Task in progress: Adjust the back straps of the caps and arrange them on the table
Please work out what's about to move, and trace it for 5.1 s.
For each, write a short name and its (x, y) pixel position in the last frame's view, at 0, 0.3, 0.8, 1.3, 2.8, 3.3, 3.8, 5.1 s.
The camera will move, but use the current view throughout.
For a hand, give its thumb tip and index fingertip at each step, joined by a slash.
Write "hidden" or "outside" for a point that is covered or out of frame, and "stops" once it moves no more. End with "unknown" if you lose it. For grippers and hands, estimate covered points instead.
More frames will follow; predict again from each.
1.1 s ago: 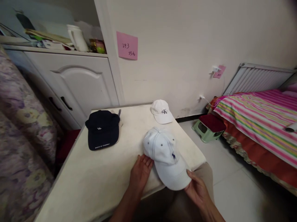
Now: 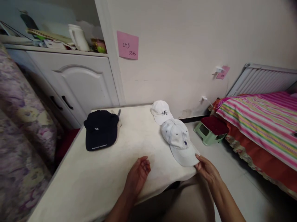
left hand: (143, 159)/(146, 158) (143, 160)/(146, 159) (145, 159)/(147, 160) (163, 155)/(163, 153) (175, 142)/(171, 145) (175, 142)/(172, 145) stops
right hand: (196, 155)/(195, 151) (198, 159)/(197, 157) (195, 157)/(194, 155) (198, 159)/(201, 155) stops

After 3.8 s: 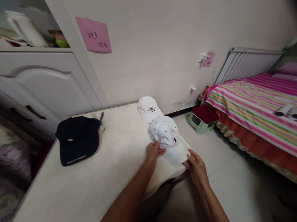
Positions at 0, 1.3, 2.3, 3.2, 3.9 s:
left hand: (161, 139)/(160, 144) (161, 139)/(159, 145) (161, 140)/(160, 145) (161, 143)/(162, 144) (164, 146)/(160, 147)

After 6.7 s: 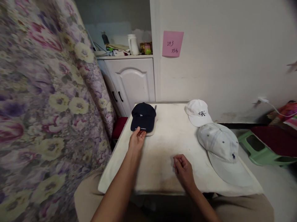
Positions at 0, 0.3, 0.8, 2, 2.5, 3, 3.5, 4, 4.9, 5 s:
dark navy baseball cap: (143, 117) (142, 109) (174, 139) (171, 179) (175, 185) (180, 192) (177, 173) (180, 189) (180, 194) (180, 194)
left hand: (140, 128)/(139, 128) (139, 117)/(137, 114) (168, 159)/(165, 152) unknown
right hand: (175, 158)/(174, 161) (174, 158)/(174, 161) (191, 151)/(185, 146) (200, 164)/(198, 171) unknown

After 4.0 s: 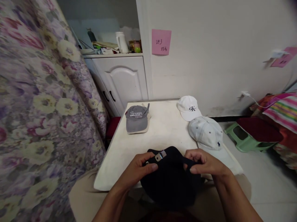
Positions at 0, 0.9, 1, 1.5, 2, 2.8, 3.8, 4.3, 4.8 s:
dark navy baseball cap: (172, 177) (172, 180) (172, 180) (171, 179) (168, 173) (164, 178) stops
left hand: (159, 166)/(159, 167) (165, 163)/(166, 166) (165, 163)/(167, 164) (162, 162)/(163, 163) (149, 162)/(151, 165) (149, 165)/(150, 170) (149, 164)/(151, 167) (151, 164)/(152, 166) (153, 160)/(154, 164)
right hand: (192, 172)/(186, 168) (169, 160)/(173, 158) (168, 162)/(172, 158) (168, 153)/(169, 155) (178, 135)/(170, 138) (155, 159)/(158, 164) (156, 159)/(159, 164) (157, 160)/(158, 164) (158, 158)/(160, 162)

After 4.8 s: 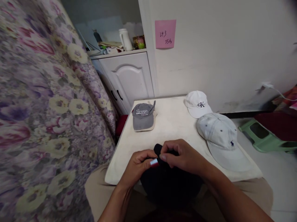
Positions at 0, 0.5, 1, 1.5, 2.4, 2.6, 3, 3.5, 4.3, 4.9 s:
left hand: (157, 160)/(158, 163) (158, 159)/(157, 164) (158, 158)/(157, 162) (159, 158)/(156, 162) (158, 158)/(156, 163) (158, 158)/(156, 163) (159, 158)/(156, 163) (158, 157)/(155, 163) (161, 159)/(157, 164) (164, 160)/(160, 165)
right hand: (161, 157)/(164, 162) (162, 159)/(163, 160) (160, 159)/(162, 159) (161, 158)/(164, 159) (162, 160)/(163, 161) (161, 160)/(163, 161) (162, 159)/(164, 158) (160, 158)/(163, 159) (167, 152)/(167, 157) (168, 162)/(170, 163)

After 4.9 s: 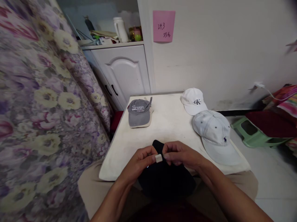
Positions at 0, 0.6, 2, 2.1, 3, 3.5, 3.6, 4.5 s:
left hand: (160, 156)/(156, 161) (160, 157)/(156, 162) (168, 163)/(162, 167) (168, 163)/(161, 167) (170, 171)/(160, 176) (171, 166)/(161, 172) (171, 165)/(160, 171) (165, 164)/(166, 171)
right hand: (164, 158)/(166, 159) (165, 156)/(167, 161) (170, 164)/(173, 168) (170, 164)/(173, 169) (173, 170)/(173, 171) (171, 167)/(173, 168) (171, 165)/(173, 167) (171, 163)/(173, 165)

